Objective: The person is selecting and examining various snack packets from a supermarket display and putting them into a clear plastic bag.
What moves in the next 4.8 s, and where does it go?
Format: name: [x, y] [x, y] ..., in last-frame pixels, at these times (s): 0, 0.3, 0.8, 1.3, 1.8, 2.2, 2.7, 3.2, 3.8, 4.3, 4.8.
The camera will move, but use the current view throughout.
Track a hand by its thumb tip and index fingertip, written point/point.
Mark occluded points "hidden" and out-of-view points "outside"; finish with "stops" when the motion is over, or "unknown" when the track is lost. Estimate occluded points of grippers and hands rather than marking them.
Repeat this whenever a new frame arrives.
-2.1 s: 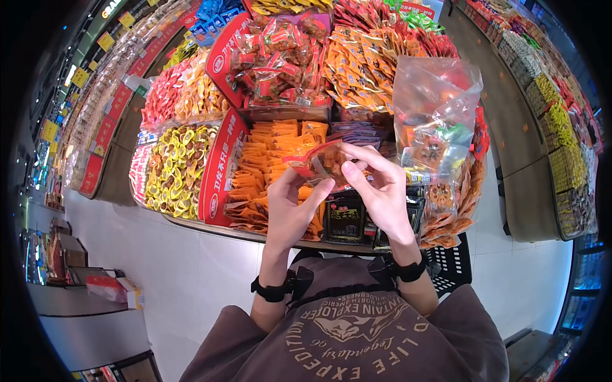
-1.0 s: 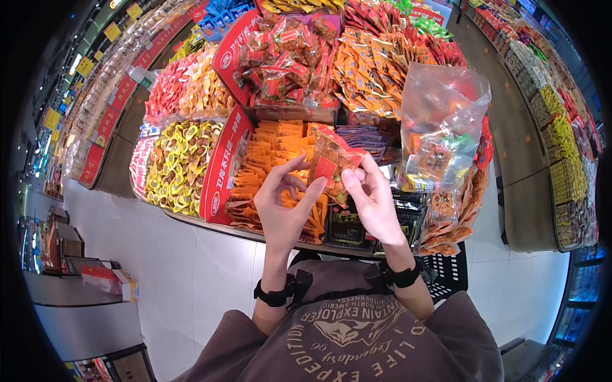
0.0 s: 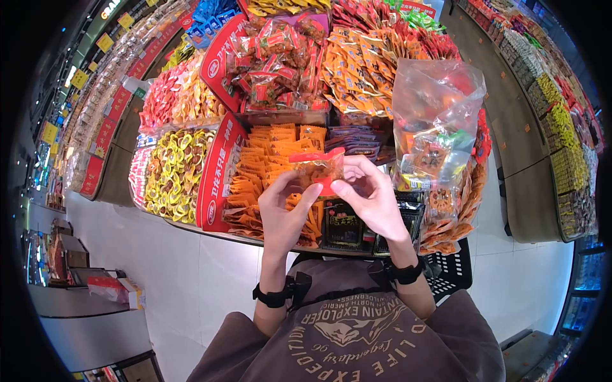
red-trimmed clear snack packet: [319, 171] [318, 169] [301, 168] [241, 155] [214, 156] [197, 145] [228, 160] [259, 139] [345, 157] [361, 163] [330, 158]
left hand: [321, 186]/[310, 169] [311, 183]/[304, 169] [288, 175]/[286, 164] [238, 172]/[233, 155] [213, 172]/[209, 158] [204, 160]/[195, 145] [220, 162]/[216, 143] [252, 146]/[255, 135] [334, 154]/[333, 146] [351, 162]/[352, 157] [326, 169]/[320, 149]
right hand: [334, 179]/[337, 161] [316, 189]/[325, 166] [307, 175]/[314, 156] [249, 171]/[255, 144] [225, 169]/[230, 143] [207, 167]/[209, 141] [233, 146]/[240, 140] [268, 147]/[276, 131] [353, 158]/[360, 143] [371, 166]/[375, 146] [336, 153]/[337, 151]

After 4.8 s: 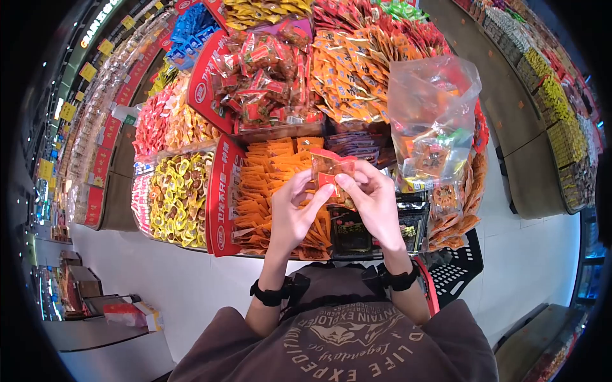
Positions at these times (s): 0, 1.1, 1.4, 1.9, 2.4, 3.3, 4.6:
red-trimmed clear snack packet: [334, 177] [246, 187] [248, 194] [260, 192] [253, 199] [229, 183] [243, 191]
left hand: [331, 188]/[322, 168] [237, 195]/[242, 192] [234, 193]/[243, 192] [248, 209]/[245, 193] [249, 211]/[248, 190] [235, 195]/[220, 175] [224, 201]/[223, 182]
right hand: [339, 173]/[339, 169] [253, 201]/[259, 178] [254, 202]/[265, 181] [244, 212]/[259, 179] [249, 200]/[264, 183] [249, 195]/[256, 165] [249, 193]/[257, 173]

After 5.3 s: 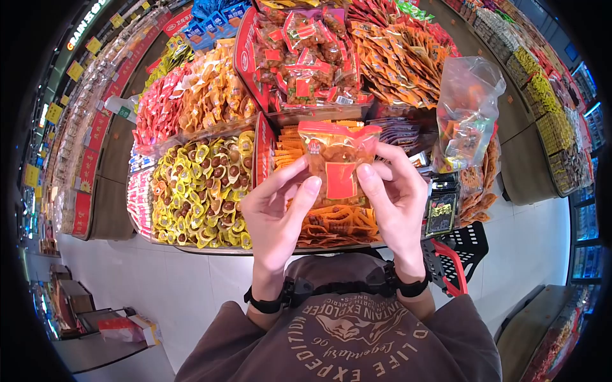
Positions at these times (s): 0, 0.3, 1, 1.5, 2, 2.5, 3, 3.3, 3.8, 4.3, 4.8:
red-trimmed clear snack packet: [338, 164] [336, 167] [318, 167] [354, 158] [333, 167] [335, 169] [331, 163] [329, 162] [327, 163] [331, 162] [333, 165]
left hand: [315, 181]/[306, 155] [312, 186]/[301, 157] [331, 193]/[302, 151] [343, 199]/[341, 166] [319, 185]/[306, 156] [308, 176]/[280, 144] [295, 173]/[291, 148] [294, 173]/[288, 149] [284, 172]/[285, 149] [290, 171]/[290, 146] [298, 174]/[297, 147]
right hand: [358, 166]/[361, 141] [355, 172]/[363, 144] [353, 174]/[360, 158] [354, 176]/[371, 145] [348, 178]/[360, 145] [333, 188]/[366, 126] [353, 166]/[362, 126] [359, 166]/[363, 126] [358, 164]/[360, 124] [365, 165]/[362, 127] [345, 184]/[344, 134]

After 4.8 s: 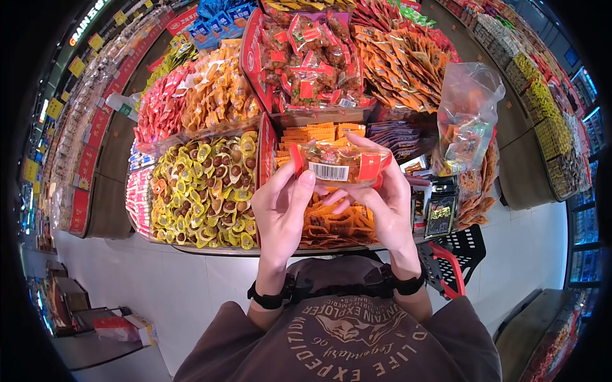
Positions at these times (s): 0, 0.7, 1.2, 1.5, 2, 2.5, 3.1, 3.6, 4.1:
red-trimmed clear snack packet: [339, 164] [335, 169] [340, 172] [339, 174] [315, 159] [350, 162] [340, 166] [349, 71] [334, 49]
left hand: [306, 172]/[304, 147] [309, 175]/[298, 146] [323, 186]/[299, 144] [331, 193]/[306, 151] [325, 182]/[310, 154] [331, 182]/[319, 151] [329, 179]/[317, 153] [325, 177]/[320, 156] [320, 185]/[319, 168]
right hand: [350, 183]/[350, 135] [349, 182]/[359, 140] [354, 180]/[367, 137] [351, 181]/[376, 135] [345, 187]/[355, 153] [353, 183]/[355, 155] [339, 183]/[355, 156] [347, 94]/[359, 63] [332, 54]/[336, 33]

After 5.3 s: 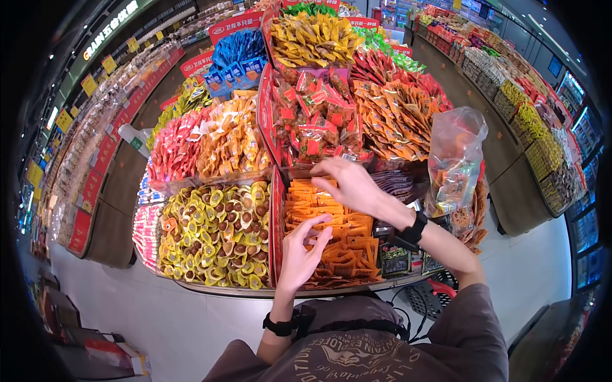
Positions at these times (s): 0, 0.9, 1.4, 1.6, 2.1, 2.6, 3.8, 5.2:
orange packet of spicy sticks: hidden hidden hidden hidden hidden hidden [443, 131] [340, 196]
left hand: [329, 229]/[329, 216] [350, 225]/[345, 219] [381, 216]/[374, 205] [378, 221]/[371, 209] [374, 221]/[366, 210] [371, 222]/[362, 212] [388, 218]/[379, 206] [327, 214]/[323, 200]
right hand: [319, 169]/[321, 157] [366, 233]/[362, 218] [445, 166]/[441, 150] [478, 114]/[473, 106] [465, 136]/[462, 131] [469, 140]/[463, 135] [451, 124]/[452, 118] [349, 195]/[348, 189]

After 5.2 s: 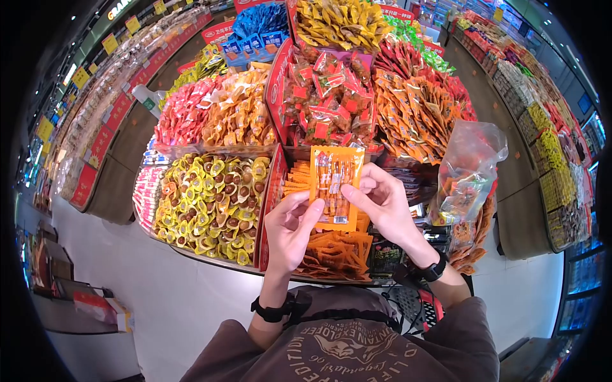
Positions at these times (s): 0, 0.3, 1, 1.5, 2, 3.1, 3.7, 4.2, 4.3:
orange packet of spicy sticks: [336, 188] [324, 192] [322, 206] [324, 197] [326, 200] [312, 182] [344, 194] stops
left hand: [318, 204]/[317, 189] [309, 205]/[311, 193] [297, 217]/[300, 209] [286, 186]/[299, 173] [295, 187]/[304, 173] [300, 195]/[306, 179] [317, 197]/[317, 190] [317, 191]/[318, 183] [317, 191]/[317, 178]
right hand: [344, 189]/[346, 183] [336, 194]/[335, 187] [346, 196]/[337, 172] [358, 190]/[348, 159] [360, 190]/[351, 161] [321, 209]/[333, 177] [366, 191]/[351, 194] [369, 192]/[357, 178] [371, 191]/[361, 169]

